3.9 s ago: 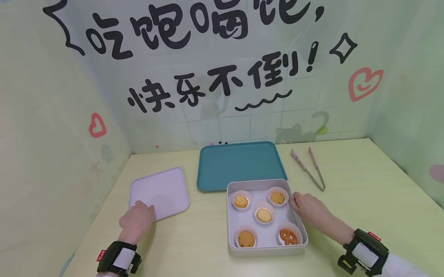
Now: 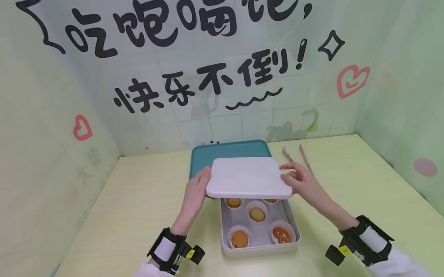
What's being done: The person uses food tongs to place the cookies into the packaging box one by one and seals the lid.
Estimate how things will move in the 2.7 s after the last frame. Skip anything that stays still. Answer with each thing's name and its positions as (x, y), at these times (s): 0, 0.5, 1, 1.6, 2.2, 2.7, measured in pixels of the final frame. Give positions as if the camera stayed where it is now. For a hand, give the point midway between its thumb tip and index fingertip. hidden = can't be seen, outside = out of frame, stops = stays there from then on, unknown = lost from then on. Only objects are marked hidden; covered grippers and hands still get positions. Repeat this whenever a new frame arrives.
pale lavender square box lid: (248, 177) (254, 200) (255, 208) (255, 210) (256, 211) hidden
left hand: (210, 167) (218, 193) (222, 203) stops
right hand: (276, 171) (277, 190) (278, 198) (278, 200) (279, 202) unknown

